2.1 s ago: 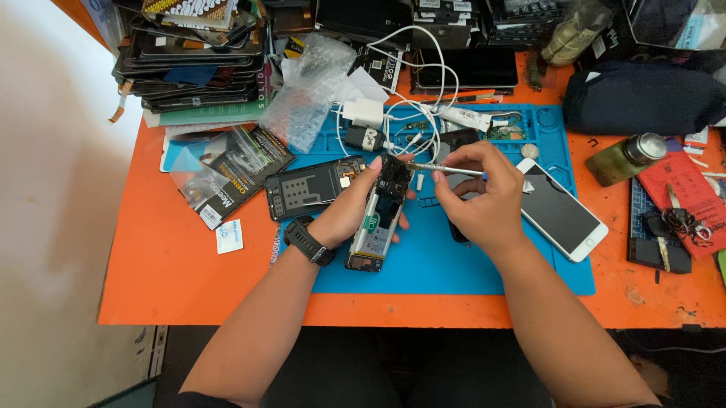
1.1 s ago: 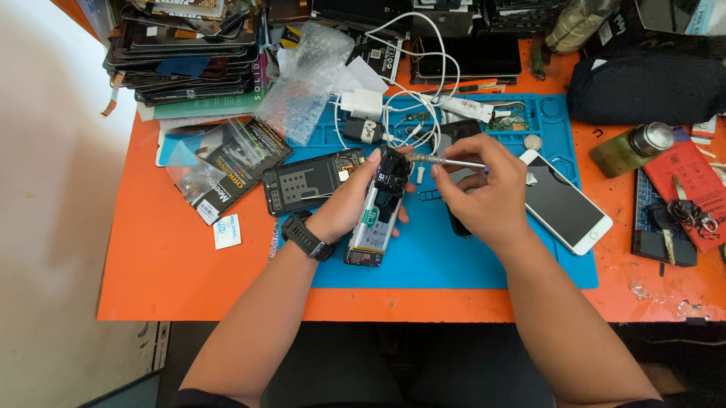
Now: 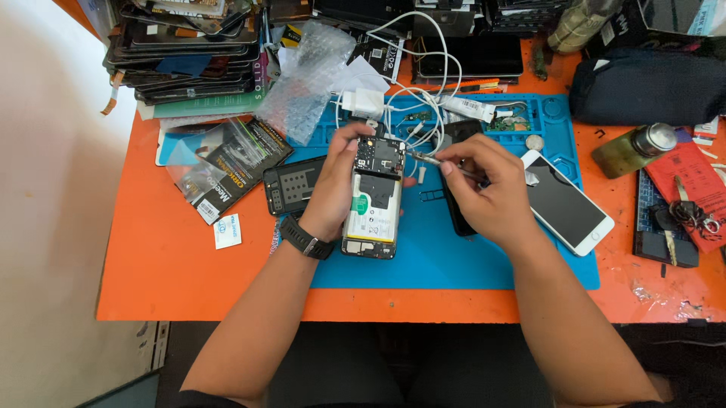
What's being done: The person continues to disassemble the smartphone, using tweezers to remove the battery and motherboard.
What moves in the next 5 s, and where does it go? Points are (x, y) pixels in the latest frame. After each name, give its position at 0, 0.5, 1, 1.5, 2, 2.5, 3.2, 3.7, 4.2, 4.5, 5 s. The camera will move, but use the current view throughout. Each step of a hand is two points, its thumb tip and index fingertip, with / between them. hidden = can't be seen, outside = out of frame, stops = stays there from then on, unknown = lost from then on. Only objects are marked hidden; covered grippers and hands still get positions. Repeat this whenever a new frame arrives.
opened smartphone with exposed battery: (374, 198) (379, 205) (378, 201) (379, 202) (378, 196) (381, 218) (382, 225) (385, 227) (388, 229) (385, 216) (386, 210)
silver precision screwdriver: (445, 165) (438, 172) (439, 173) (431, 171) (448, 163) (443, 176) (444, 178) (443, 181) (443, 181) (447, 176) (447, 168)
left hand: (355, 148)/(372, 131) (394, 163)/(397, 159) (392, 158)/(394, 153) (399, 163)/(397, 157) (384, 154)/(393, 123) (398, 192)/(415, 162) (398, 201)/(421, 174) (398, 202)/(423, 184) (398, 202)/(422, 179) (384, 155)/(422, 158) (393, 160)/(408, 150)
right hand: (449, 160)/(440, 159) (440, 165)/(430, 163) (439, 164)/(429, 163) (431, 164)/(424, 161) (447, 155)/(445, 153) (431, 166)/(436, 168) (434, 168)/(437, 169) (429, 175)/(436, 179) (433, 179)/(436, 179) (432, 171)/(431, 164) (435, 158)/(445, 153)

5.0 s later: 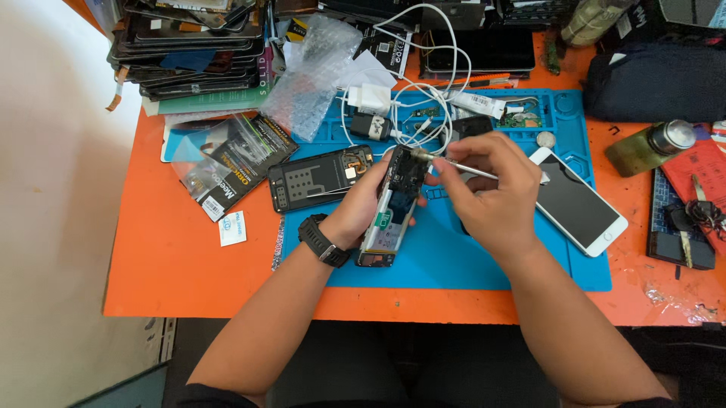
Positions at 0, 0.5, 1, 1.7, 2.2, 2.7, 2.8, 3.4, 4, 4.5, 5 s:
left hand: (399, 156)/(415, 146) (399, 156)/(427, 165) (401, 156)/(427, 164) (402, 158)/(430, 165) (405, 159)/(431, 172) (404, 160)/(431, 172) (404, 159)/(430, 170) (406, 159)/(431, 173) (406, 160)/(432, 173) (406, 159)/(432, 168) (405, 161)/(430, 165)
right hand: (444, 155)/(453, 150) (456, 155)/(460, 157) (446, 159)/(455, 163) (449, 166)/(453, 161) (452, 163)/(457, 161) (453, 159)/(458, 169) (451, 162)/(454, 167) (454, 157)/(462, 171) (455, 167)/(462, 155) (449, 167)/(471, 150) (452, 172)/(457, 156)

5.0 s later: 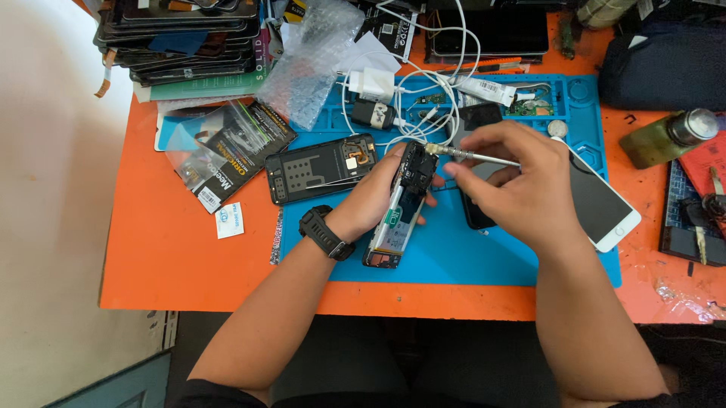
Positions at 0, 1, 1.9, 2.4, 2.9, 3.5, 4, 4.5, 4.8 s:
silver precision screwdriver: (474, 156) (481, 153) (471, 162) (460, 170) (458, 174) (452, 171) stops
left hand: (408, 152)/(435, 155) (403, 150)/(407, 140) (428, 165)/(428, 130) (416, 189)/(429, 133) (417, 193)/(433, 140) (424, 192)/(433, 146) stops
right hand: (458, 163)/(464, 146) (467, 152)/(471, 148) (460, 162)/(461, 157) (445, 163)/(453, 164) (443, 163)/(453, 168) (436, 178)/(440, 184) (427, 174)/(440, 176) (432, 177)/(435, 162) (433, 173)/(439, 167)

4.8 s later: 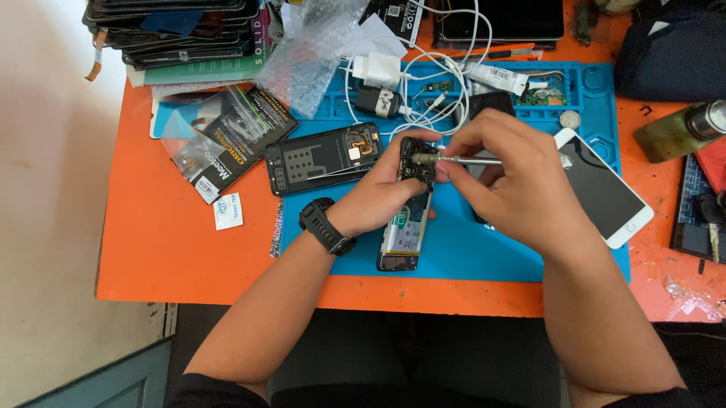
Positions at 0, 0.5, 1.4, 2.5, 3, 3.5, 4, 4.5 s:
silver precision screwdriver: (463, 160) (465, 159) (469, 158) (509, 148) (485, 156) (479, 162) (481, 160) (483, 167)
left hand: (429, 184)/(441, 139) (427, 184)/(442, 139) (430, 186)/(441, 139) (422, 159)/(416, 132) (431, 149)/(432, 147) (441, 163)/(440, 148) (396, 138)/(435, 124) (392, 133)/(431, 124)
right hand: (443, 165)/(449, 158) (438, 171)/(457, 144) (446, 168)/(458, 149) (492, 137)/(505, 144) (480, 146)/(486, 148) (468, 154)/(471, 155) (474, 153)/(478, 157) (473, 163)/(480, 166)

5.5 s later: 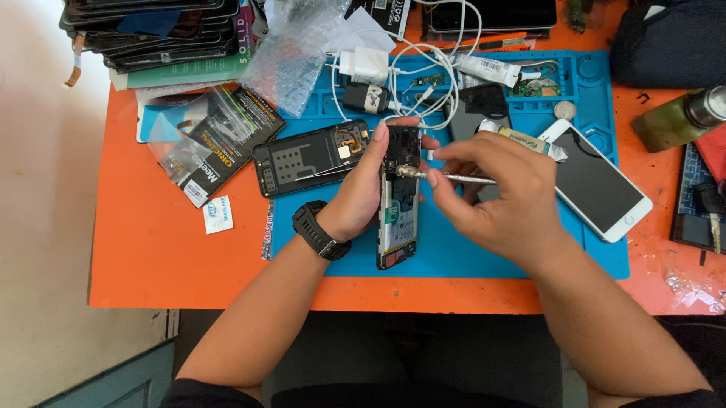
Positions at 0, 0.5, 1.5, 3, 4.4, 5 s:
opened smartphone with exposed battery: (398, 197) (395, 197) (395, 196) (394, 192) (393, 188) (380, 175)
silver precision screwdriver: (449, 177) (441, 174) (441, 175) (467, 157) (467, 140) (496, 129)
left hand: (381, 131)/(420, 122) (376, 126)/(418, 124) (378, 125)/(419, 123) (376, 121)/(420, 122) (409, 143)/(393, 103) (388, 136)/(383, 103)
right hand: (433, 163)/(435, 160) (414, 191)/(432, 172) (427, 183)/(428, 169) (447, 159)/(450, 155) (459, 137)/(462, 134) (485, 125)/(489, 119)

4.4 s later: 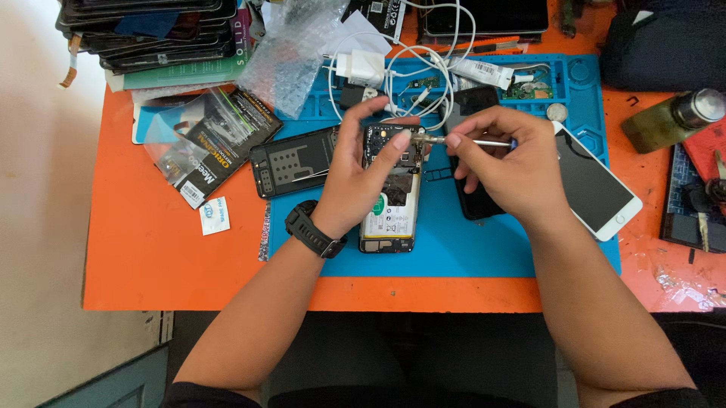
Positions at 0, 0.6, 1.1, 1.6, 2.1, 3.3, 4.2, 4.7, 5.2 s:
opened smartphone with exposed battery: (390, 188) (377, 176) (364, 165) (378, 170) (385, 173) (386, 183) stops
silver precision screwdriver: (463, 142) (491, 130) (479, 184) (458, 164) (448, 162) (440, 153) stops
left hand: (406, 144)/(389, 104) (385, 137)/(380, 105) (357, 115)/(365, 101) (373, 130)/(376, 108) (374, 133)/(381, 117) (385, 140)/(384, 132) (383, 139)/(383, 133) (384, 139)/(385, 132) (368, 127)/(390, 119)
right hand: (455, 139)/(458, 136) (480, 127)/(484, 120) (469, 179)/(468, 178) (443, 152)/(446, 156) (433, 150)/(437, 156) (415, 169)/(422, 138) (429, 163)/(428, 144) (424, 160)/(424, 145) (426, 160)/(426, 154)

